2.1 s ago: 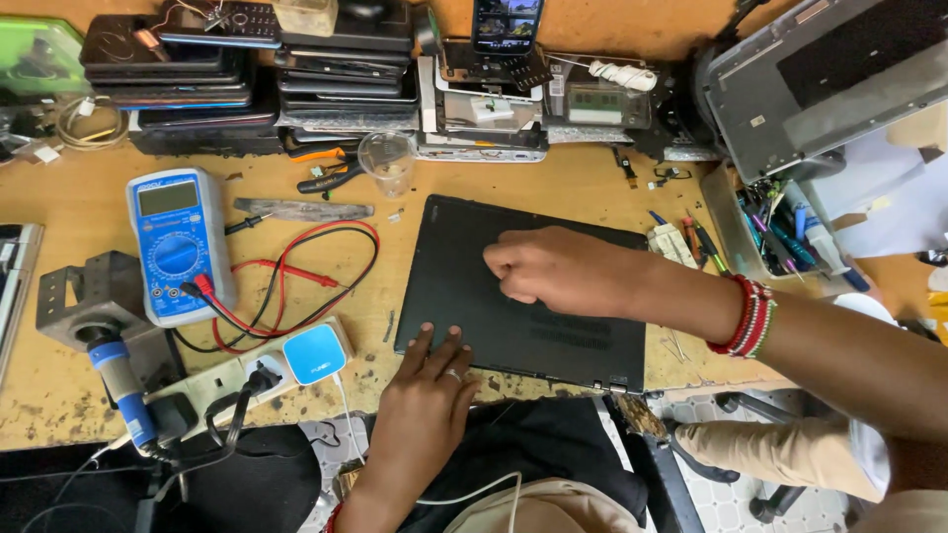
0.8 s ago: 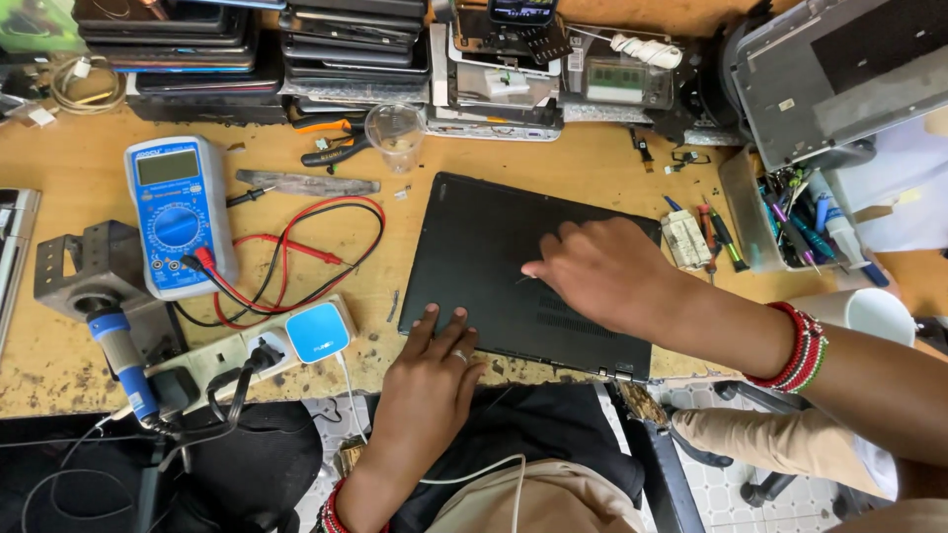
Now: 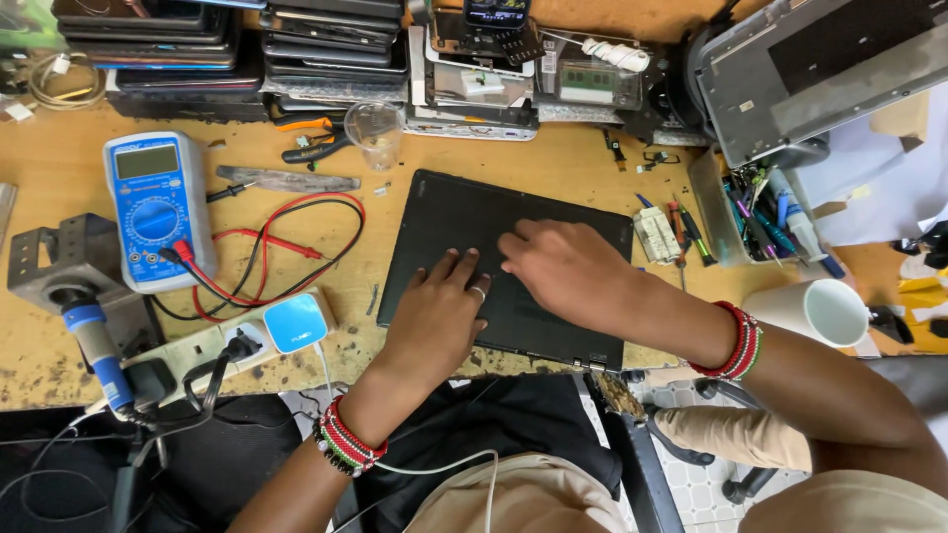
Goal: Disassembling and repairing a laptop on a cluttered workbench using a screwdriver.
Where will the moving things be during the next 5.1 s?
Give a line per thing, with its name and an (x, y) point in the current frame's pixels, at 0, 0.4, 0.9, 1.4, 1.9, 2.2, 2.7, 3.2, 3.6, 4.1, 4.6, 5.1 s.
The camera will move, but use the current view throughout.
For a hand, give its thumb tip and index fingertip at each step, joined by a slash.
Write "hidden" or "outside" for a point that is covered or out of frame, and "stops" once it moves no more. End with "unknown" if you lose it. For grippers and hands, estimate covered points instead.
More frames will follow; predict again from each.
red and yellow screwdriver: (507, 265) (509, 267) (512, 269) (547, 223) (567, 189) (557, 175) (557, 171) (510, 221) (537, 213) (651, 212) (636, 221) (628, 217)
left hand: (479, 325)/(483, 278) (478, 319)/(481, 276) (476, 315)/(480, 277) (492, 284)/(487, 267) (474, 290)/(467, 286) (468, 314)/(457, 303) (468, 309)/(458, 299) (445, 245)/(447, 198) (424, 199)/(422, 199) (371, 125)/(375, 127) (311, 157)/(328, 132) (292, 361)/(292, 278)
right hand: (513, 271)/(517, 257) (535, 274)/(507, 267) (513, 282)/(512, 266) (551, 244)/(529, 237) (566, 199)/(551, 193) (556, 180)/(544, 177) (555, 176)/(541, 171) (514, 233)/(493, 226) (541, 222)/(523, 210) (646, 215)/(637, 201) (636, 222)/(631, 209) (624, 214)/(620, 201)

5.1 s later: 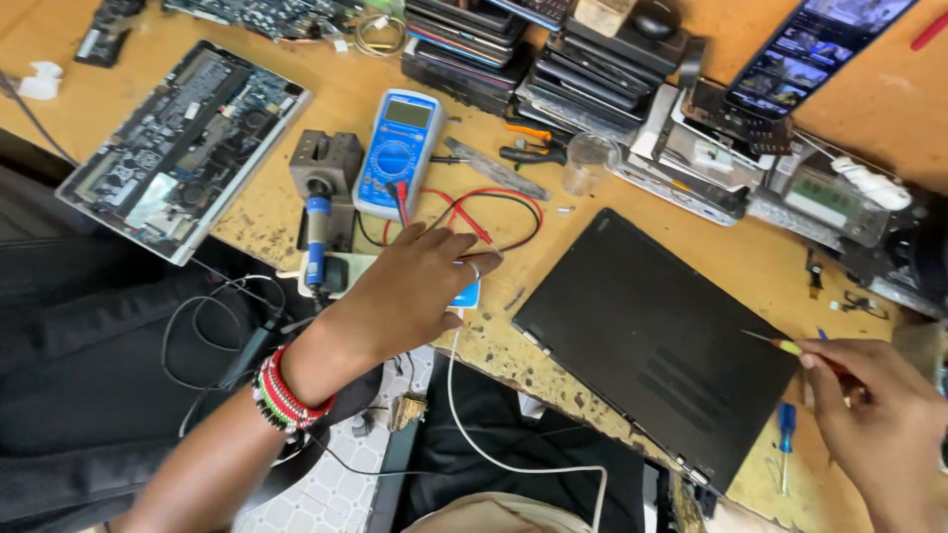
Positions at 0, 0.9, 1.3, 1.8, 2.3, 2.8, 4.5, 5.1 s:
red and yellow screwdriver: (816, 358) (882, 407) (891, 408) (897, 404) (890, 406) (896, 405) (883, 410) (919, 407)
left hand: (461, 323)/(501, 260) (453, 338)/(505, 291) (465, 354)/(507, 300) (502, 407)/(537, 358) (499, 404)/(523, 357) (500, 405)/(522, 355) outside (778, 509)/(778, 453)
right hand: (813, 354)/(813, 339) (898, 418)/(887, 399) (898, 416)/(887, 399) (881, 417)/(868, 384) (878, 404)/(882, 397) (882, 407)/(881, 394) (876, 410)/(872, 394) (895, 404)/(909, 378)

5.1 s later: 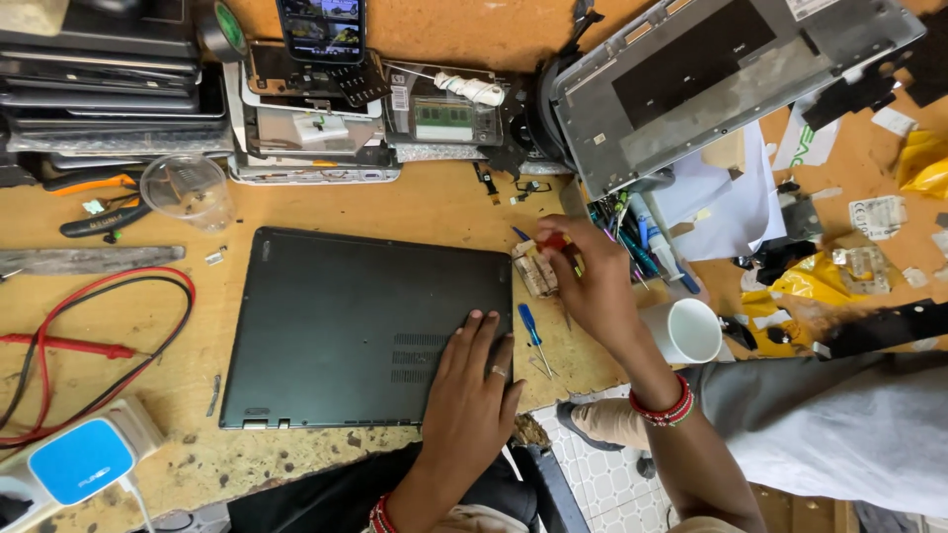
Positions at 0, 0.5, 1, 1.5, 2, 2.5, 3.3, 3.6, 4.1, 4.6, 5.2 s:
red and yellow screwdriver: (557, 246) (531, 251) (539, 251) (547, 258) (549, 263) (550, 260) (545, 263) (542, 264) (528, 267) (599, 262) (574, 363)
left hand: (524, 383)/(505, 337) (515, 380)/(499, 338) (518, 381)/(501, 337) (522, 383)/(504, 337) (519, 380)/(502, 335) (520, 379)/(502, 335) (519, 378)/(501, 335) (519, 380)/(501, 335) (503, 389)/(488, 341) (514, 381)/(497, 336) (498, 423)/(475, 382)
right hand: (546, 252)/(541, 228) (533, 261)/(529, 250) (536, 258)/(537, 244) (542, 263)/(544, 253) (546, 272)/(535, 257) (553, 271)/(538, 257) (551, 272)/(535, 259) (549, 274)/(533, 260) (540, 278)/(521, 260) (590, 262)/(590, 248) (569, 364)/(571, 344)

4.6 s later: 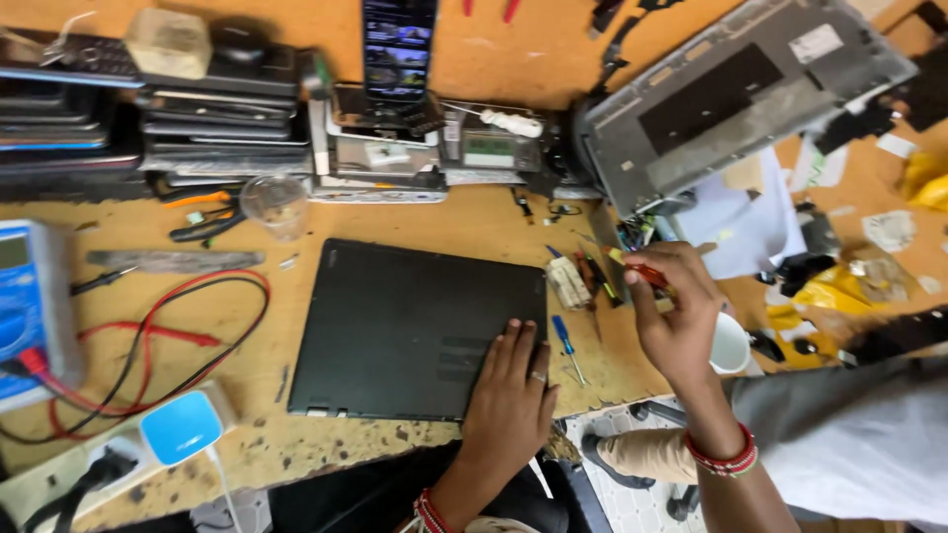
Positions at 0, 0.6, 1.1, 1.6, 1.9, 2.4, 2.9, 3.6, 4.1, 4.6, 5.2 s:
red and yellow screwdriver: (638, 269) (614, 371) (585, 436) (557, 467) (533, 482) (576, 458) (557, 469) (546, 476) (535, 475) (515, 468) (429, 425)
left hand: (557, 386)/(540, 344) (543, 426)/(520, 387) (488, 422)/(455, 387) (478, 425)/(440, 385) (475, 431)/(439, 389) (462, 439)/(446, 422) (450, 439)/(443, 422) (457, 442)/(443, 419) (457, 439)/(443, 419) (455, 441)/(438, 416) outside/(429, 515)
right hand: (630, 270)/(630, 257) (610, 373)/(611, 353) (575, 431)/(581, 422) (543, 462)/(543, 459) (515, 495)/(513, 481) (555, 452)/(555, 443) (551, 449)/(544, 446) (532, 460)/(533, 464) (515, 467)/(516, 464) (500, 481)/(493, 467) (416, 430)/(419, 413)

